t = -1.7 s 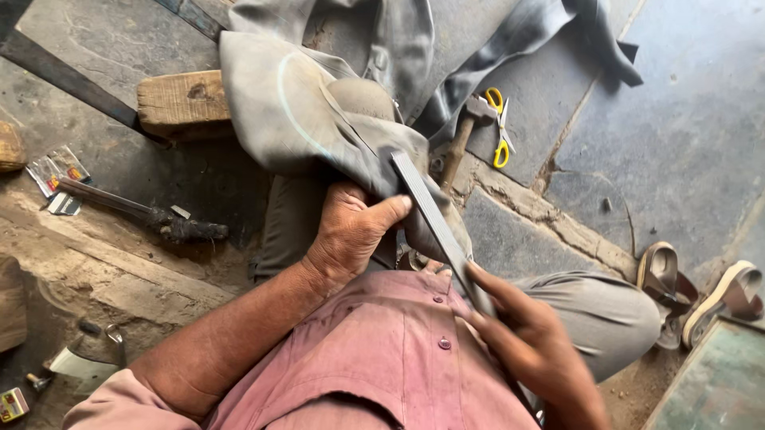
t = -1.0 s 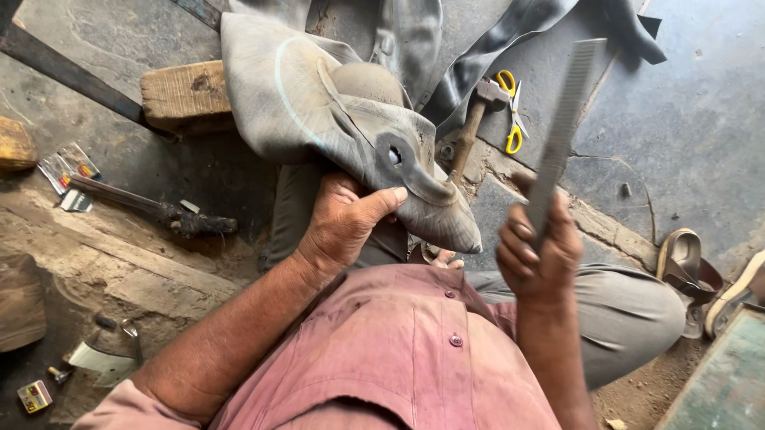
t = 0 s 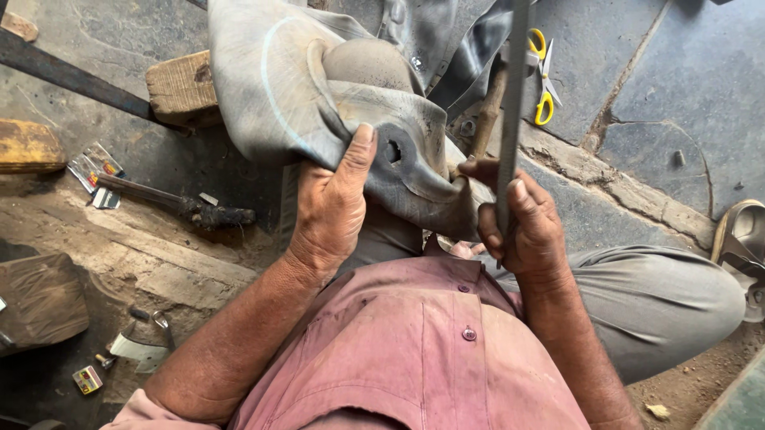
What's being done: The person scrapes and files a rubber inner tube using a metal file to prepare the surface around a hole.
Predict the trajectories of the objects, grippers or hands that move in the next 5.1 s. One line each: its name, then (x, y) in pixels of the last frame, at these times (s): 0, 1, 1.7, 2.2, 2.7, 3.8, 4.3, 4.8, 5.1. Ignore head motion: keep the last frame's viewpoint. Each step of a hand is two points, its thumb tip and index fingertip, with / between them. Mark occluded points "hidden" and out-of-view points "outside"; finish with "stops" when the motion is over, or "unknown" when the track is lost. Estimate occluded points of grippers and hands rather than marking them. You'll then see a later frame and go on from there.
flat metal file: (512, 119) (482, 138) (456, 203) (438, 173) (423, 147) (443, 171) (455, 204) (440, 211) (430, 162)
left hand: (366, 136)/(382, 138) (413, 189)/(409, 167) (402, 185)/(404, 162) (398, 185)/(404, 163) (399, 185)/(405, 166) (402, 187)/(401, 164) (405, 182)/(398, 169) (404, 196)/(395, 196) (404, 202)/(390, 204)
right hand: (521, 183)/(478, 169) (500, 199)/(467, 183) (491, 282)/(491, 228) (483, 262)/(478, 211) (469, 236)/(465, 189) (489, 265)/(482, 209) (497, 290)/(488, 232) (482, 297)/(476, 238) (472, 258)/(468, 202)

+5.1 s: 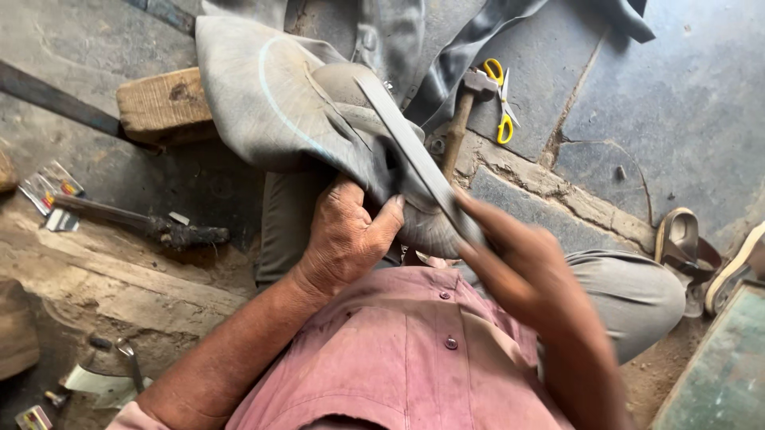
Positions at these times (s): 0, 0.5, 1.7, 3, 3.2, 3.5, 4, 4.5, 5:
flat metal file: (424, 165) (439, 177) (422, 147) (443, 143) (452, 149) (430, 169) (426, 150) (436, 167) (448, 160)
grey rubber inner tube with a hole: (306, 110) (296, 103) (309, 101) stops
left hand: (400, 203)/(385, 204) (405, 193)/(395, 188) (405, 192)/(409, 196) (402, 179)/(403, 182) (398, 180)/(403, 176) (404, 183)/(409, 186) stops
right hand: (464, 255)/(459, 203) (479, 272)/(474, 219) (455, 230)/(459, 181) (472, 221)/(452, 181) (480, 251)/(479, 197) (453, 255)/(465, 201) (453, 247)/(463, 192) (468, 261)/(477, 203) (483, 246)/(484, 198)

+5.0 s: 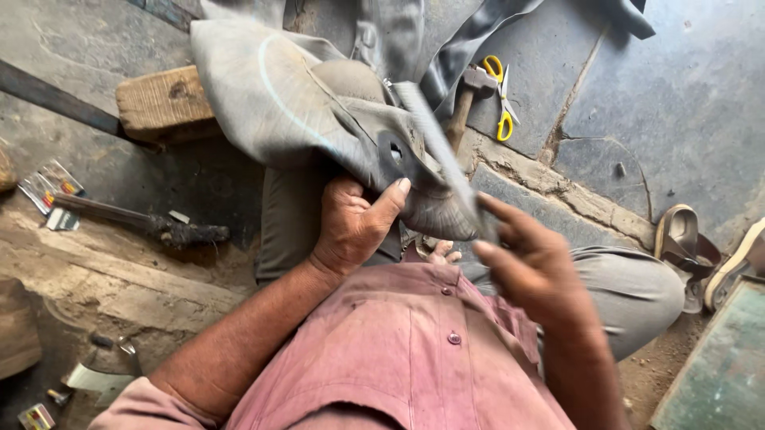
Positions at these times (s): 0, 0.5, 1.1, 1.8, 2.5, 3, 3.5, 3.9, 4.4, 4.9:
flat metal file: (447, 161) (523, 170) (512, 158) (507, 150) (517, 138) (522, 118) (508, 124) (493, 136) (478, 150) (455, 137)
grey rubber inner tube with a hole: (308, 105) (313, 105) (320, 78) (323, 73) (317, 68) stops
left hand: (406, 185)/(408, 188) (369, 207)/(366, 210) (385, 187)/(383, 103) (392, 185)/(380, 105) (377, 173)/(377, 113) (378, 171)/(377, 112) (379, 168)/(379, 113) (384, 172)/(379, 110) (384, 168)/(380, 113) (382, 159)/(378, 119)
right hand: (484, 244)/(484, 198) (506, 190)/(493, 178) (494, 186)/(484, 173) (489, 181)/(476, 168) (512, 186)/(482, 165) (514, 201)/(480, 173) (505, 205)/(472, 182) (491, 210)/(461, 187) (473, 217)/(457, 186) (462, 232)/(480, 172)

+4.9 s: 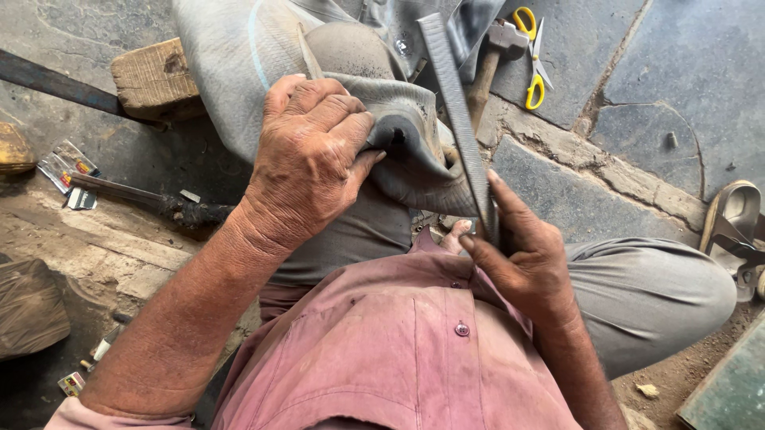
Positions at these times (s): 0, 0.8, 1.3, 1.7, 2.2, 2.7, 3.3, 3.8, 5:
flat metal file: (464, 134) (454, 193) (442, 190) (446, 191) (433, 172) (418, 151) (435, 157) (532, 138) (439, 124)
grey rubber inner tube with a hole: (296, 66) (288, 64) (288, 59) (285, 58) (288, 63) (285, 66) (290, 79) (299, 91) (304, 83)
left hand: (379, 161)/(374, 117) (370, 158)/(366, 115) (370, 156)/(365, 118) (368, 156)/(362, 120) (372, 157)/(365, 123) (374, 162)/(366, 115) (365, 184)/(336, 143) (402, 185)/(397, 177) (411, 167)/(412, 175)
right hand: (469, 240)/(492, 174) (482, 282)/(486, 220) (475, 279)/(476, 217) (477, 277)/(479, 218) (466, 259)/(470, 200) (461, 245)/(466, 189) (465, 226)/(461, 177) (532, 239)/(497, 192) (469, 229)/(477, 179)

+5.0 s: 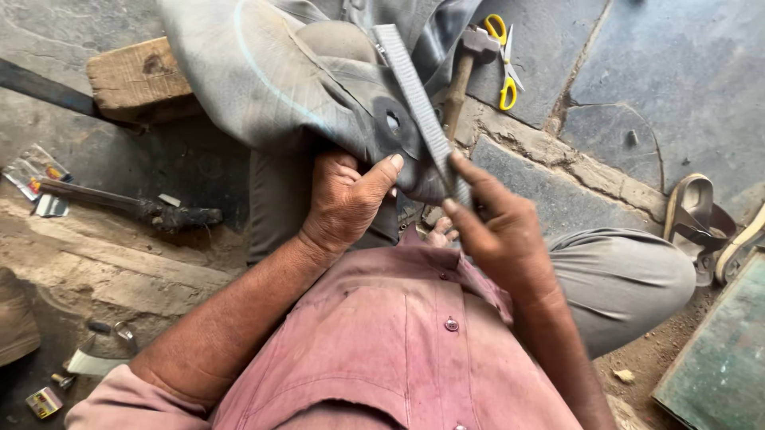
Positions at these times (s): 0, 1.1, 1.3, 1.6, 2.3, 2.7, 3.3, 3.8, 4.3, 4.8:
flat metal file: (426, 119) (457, 188) (423, 132) (454, 199) (407, 114) (400, 118) (422, 137) (430, 153) (446, 180) (450, 191)
grey rubber inner tube with a hole: (293, 79) (288, 78) (291, 83) (298, 74) (292, 83) (287, 85) (282, 90) (281, 96) (280, 93) (282, 83)
left hand: (400, 161)/(401, 169) (398, 160)/(400, 159) (403, 163)/(405, 164) (403, 162)/(405, 170) (404, 165)/(400, 182) (401, 170)/(401, 179) (385, 181)/(380, 200) (379, 182)/(381, 186) (379, 177)/(384, 183) (382, 176)/(384, 181)
right hand: (457, 220)/(463, 171) (485, 269)/(488, 215) (457, 232)/(463, 183) (482, 284)/(482, 228) (446, 218)/(450, 166) (438, 220)/(441, 168) (465, 237)/(463, 185) (476, 249)/(469, 197) (481, 255)/(475, 204) (480, 271)/(479, 216)

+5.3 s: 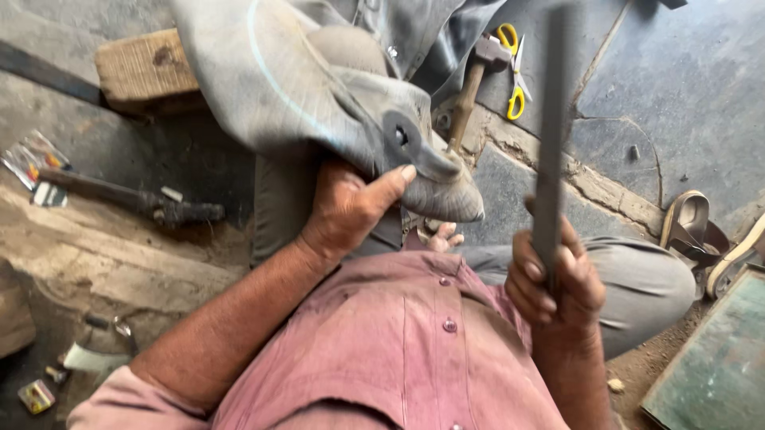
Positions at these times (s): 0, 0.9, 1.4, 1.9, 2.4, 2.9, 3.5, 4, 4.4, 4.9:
flat metal file: (550, 155) (422, 138) (430, 121) (418, 131) (464, 118) (515, 115) (584, 101) (588, 102) (599, 83) (544, 83)
grey rubber inner tube with a hole: (305, 84) (299, 87) (306, 88) (299, 88) (313, 84) (318, 66) stops
left hand: (408, 177)/(410, 162) (404, 168)/(406, 170) (409, 168)/(410, 167) (402, 176)/(404, 164) (406, 163)/(409, 163) (466, 187)/(444, 118) (545, 148)/(561, 68) (602, 417)/(657, 379) (591, 418)/(591, 360) (378, 240)/(352, 256)
right hand: (559, 254)/(525, 196) (452, 238)/(462, 186) (454, 222)/(460, 172) (459, 232)/(461, 184) (475, 165)/(476, 129) (497, 137)/(493, 130) (545, 129)/(540, 123) (540, 137)/(544, 127) (549, 120)/(547, 124) (507, 138)/(508, 109)

